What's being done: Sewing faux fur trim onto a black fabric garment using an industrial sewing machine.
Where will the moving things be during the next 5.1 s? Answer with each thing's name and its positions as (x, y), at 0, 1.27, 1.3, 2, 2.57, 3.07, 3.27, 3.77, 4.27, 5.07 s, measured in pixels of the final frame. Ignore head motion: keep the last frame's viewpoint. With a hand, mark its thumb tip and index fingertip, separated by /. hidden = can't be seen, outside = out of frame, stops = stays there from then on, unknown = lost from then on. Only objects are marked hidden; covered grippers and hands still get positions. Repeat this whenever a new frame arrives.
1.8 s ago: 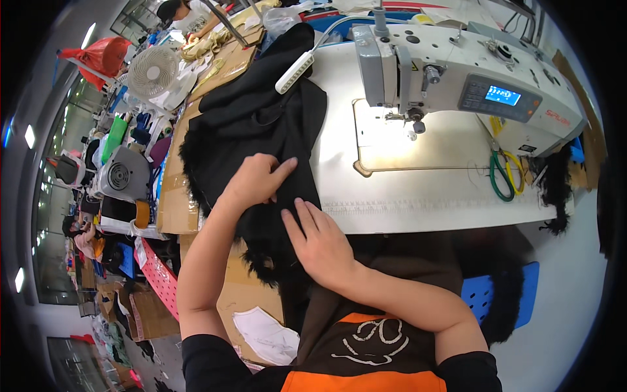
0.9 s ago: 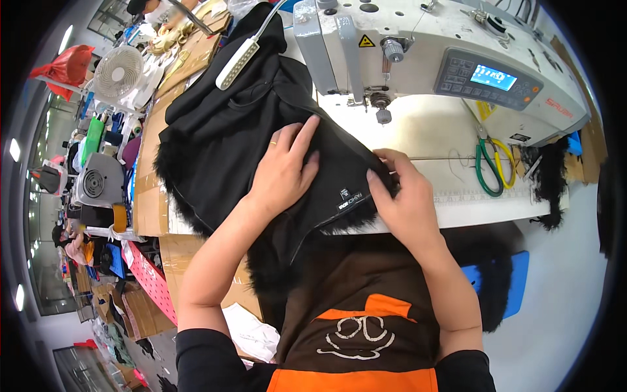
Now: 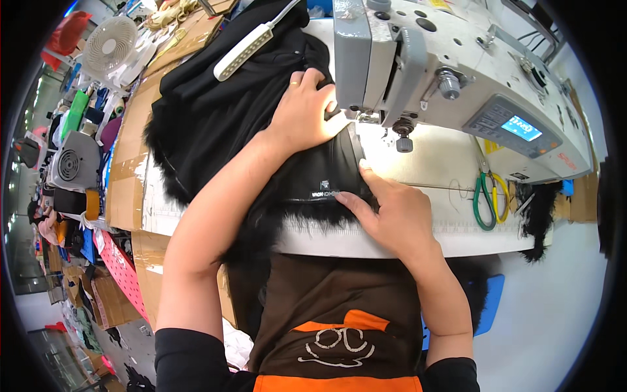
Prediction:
black fur-edged garment: (245, 122) (263, 150) stops
long black faux fur strip: (476, 292) (476, 292) (474, 302) (447, 305) (272, 290) (252, 291) (228, 314) (305, 291) (288, 286) (297, 288)
left hand: (340, 117)/(327, 105) (267, 257)/(274, 241) (278, 267)/(286, 254) (367, 305)/(395, 289) (88, 230)/(93, 223) (131, 242)/(120, 221) (282, 313)/(284, 272) (220, 262)/(217, 254) (357, 306)/(368, 290) (380, 301)/(399, 283)
right hand: (343, 198)/(366, 168) (443, 286)/(449, 280) (451, 290)/(457, 283) (393, 309)/(398, 302) (390, 320)/(390, 309) (334, 302)/(330, 289) (308, 311)/(302, 296) (393, 294)/(388, 285) (386, 307)/(379, 288) (411, 296)/(404, 288)

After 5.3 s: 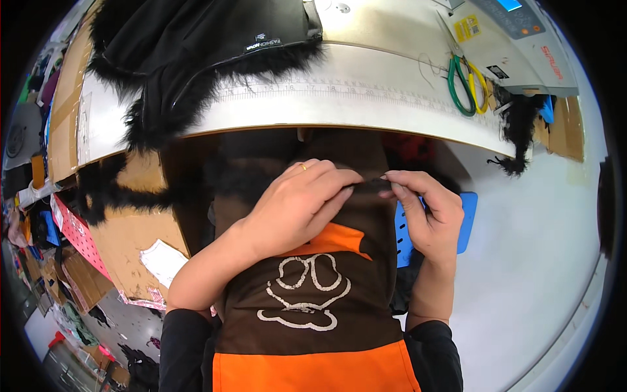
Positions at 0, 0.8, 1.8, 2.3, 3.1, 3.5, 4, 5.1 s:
black fur-edged garment: (191, 41) (191, 41) (191, 41) (191, 41) (191, 41) (191, 41) (191, 41) (200, 7)
long black faux fur strip: (235, 181) (233, 181) (250, 176) (253, 174) (248, 177) (238, 182) (227, 181) (290, 143)
green and yellow scissors: (461, 69) (462, 69) (410, 213) (411, 211) (416, 213) (462, 139) (463, 77) (463, 77)
left hand: (341, 194)/(353, 175) (351, 173)/(349, 169) (369, 171)/(369, 163) (377, 176)/(376, 167) (373, 175)/(372, 165) (363, 170)/(363, 160) (365, 167)/(372, 150) (276, 39)/(291, 10)
right hand: (398, 184)/(389, 174) (470, 96)/(477, 78) (393, 246)/(406, 203) (394, 245)/(407, 204) (396, 236)/(407, 205) (451, 149)/(465, 125) (388, 155)/(383, 115) (373, 68)/(348, 51)

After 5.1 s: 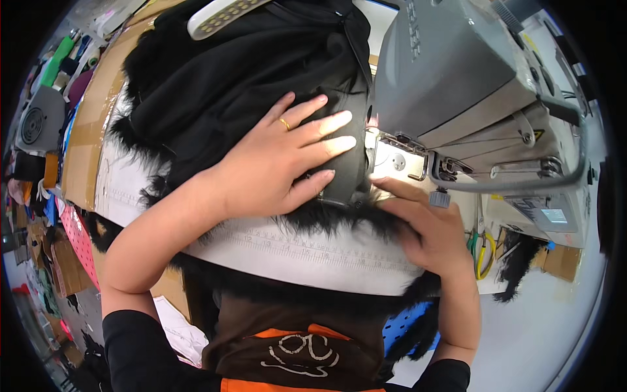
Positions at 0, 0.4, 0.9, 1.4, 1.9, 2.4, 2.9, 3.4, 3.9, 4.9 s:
left hand: (323, 173)/(346, 139) (320, 178)/(350, 159) (333, 196)/(350, 179) (339, 202)/(352, 182) (333, 198)/(352, 181) stops
right hand: (404, 219)/(387, 202) (387, 224)/(372, 208) (410, 210)/(407, 193) (394, 193)/(390, 179) (393, 192)/(385, 180) (398, 194)/(388, 181) (399, 198)/(371, 180) (401, 199)/(371, 181) (402, 194)/(368, 179) (398, 194)/(368, 176)

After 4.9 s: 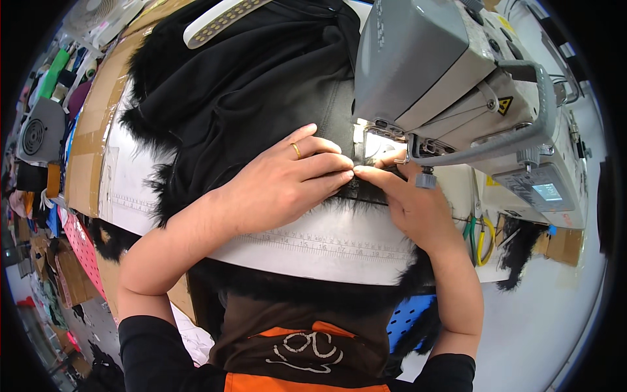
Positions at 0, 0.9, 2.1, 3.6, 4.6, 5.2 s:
black fur-edged garment: (245, 103) (241, 86) (244, 80) (242, 82) (242, 76) (236, 78)
long black faux fur strip: (313, 294) (311, 292) (311, 290) (309, 292) (276, 290) (246, 197)
left hand: (325, 193)/(346, 176) (320, 178)/(347, 160) (320, 158)/(343, 149) (335, 159)/(339, 152) (345, 155)/(338, 144) (334, 164)/(335, 149)
right hand: (393, 186)/(362, 169) (366, 181)/(364, 161) (370, 168)/(369, 146) (366, 172)/(370, 153) (306, 236)/(310, 231) (235, 238)/(239, 225)

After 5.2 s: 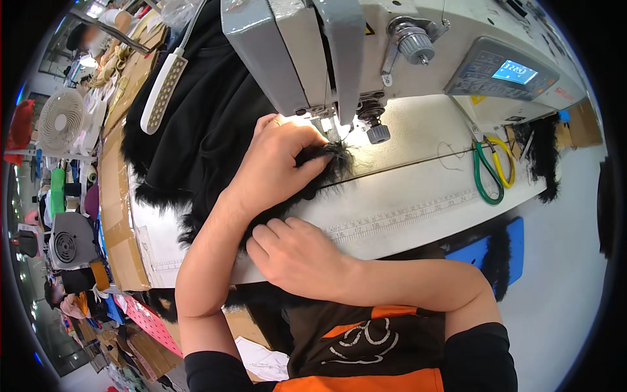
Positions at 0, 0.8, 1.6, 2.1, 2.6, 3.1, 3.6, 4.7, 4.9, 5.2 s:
black fur-edged garment: (211, 132) (207, 132) (217, 132) (219, 134) (223, 138) (221, 135) (216, 133) (222, 138) stops
long black faux fur strip: (263, 220) (301, 265) (316, 281) (334, 274) (339, 275) (339, 272) (336, 272) (347, 271) (343, 271) (341, 272)
left hand: (323, 161)/(318, 148) (318, 156)/(314, 147) (317, 167)/(324, 152) (317, 183)/(324, 158) (318, 183)/(325, 158) (320, 179)/(327, 158) (309, 170)/(325, 147) (315, 187)/(331, 153) (317, 186)/(331, 152) (315, 179)/(326, 147)
right hand: (269, 258)/(268, 246) (305, 220)/(328, 171) (354, 186)/(352, 172) (355, 167)/(343, 151) (359, 165)/(347, 150) (364, 166)/(354, 154) (357, 152)/(344, 141) (356, 175)/(347, 151) (358, 164)/(345, 151) (361, 156)/(346, 144)

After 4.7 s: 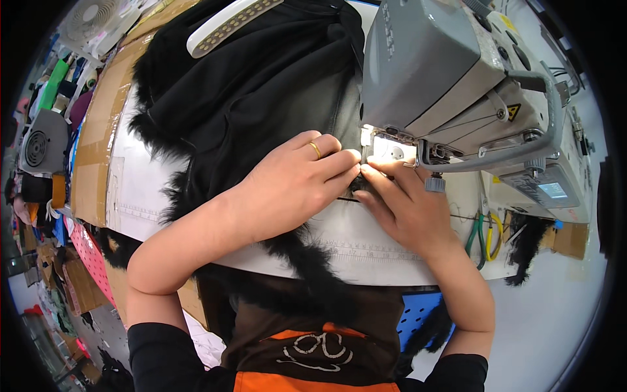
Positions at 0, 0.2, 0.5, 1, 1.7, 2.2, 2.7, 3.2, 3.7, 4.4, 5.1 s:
black fur-edged garment: (250, 98) (250, 98) (249, 95) (250, 91) (250, 89) (250, 89) (250, 93) (249, 92) (248, 92) (258, 93) (251, 81)
long black faux fur strip: (323, 284) (320, 283) (318, 283) (319, 281) (319, 276) (321, 277) (324, 281) (313, 280) (295, 276) (294, 275) (298, 268)
left hand: (324, 190)/(354, 164) (327, 190)/(355, 164) (327, 182)/(353, 156) (326, 172)/(348, 153) (327, 165)/(342, 153) (329, 163)/(344, 153) (334, 176)/(357, 158) (313, 173)/(326, 151) (308, 174)/(329, 153) (315, 180)/(339, 161) (331, 167)/(352, 150)
right hand: (365, 194)/(369, 169) (372, 185)/(369, 169) (378, 179)/(372, 163) (378, 169)/(376, 155) (378, 168)/(378, 155) (378, 168)/(378, 153) (371, 185)/(380, 165) (381, 180)/(373, 164) (384, 181)/(370, 169) (402, 182)/(386, 173) (413, 185)/(411, 178)

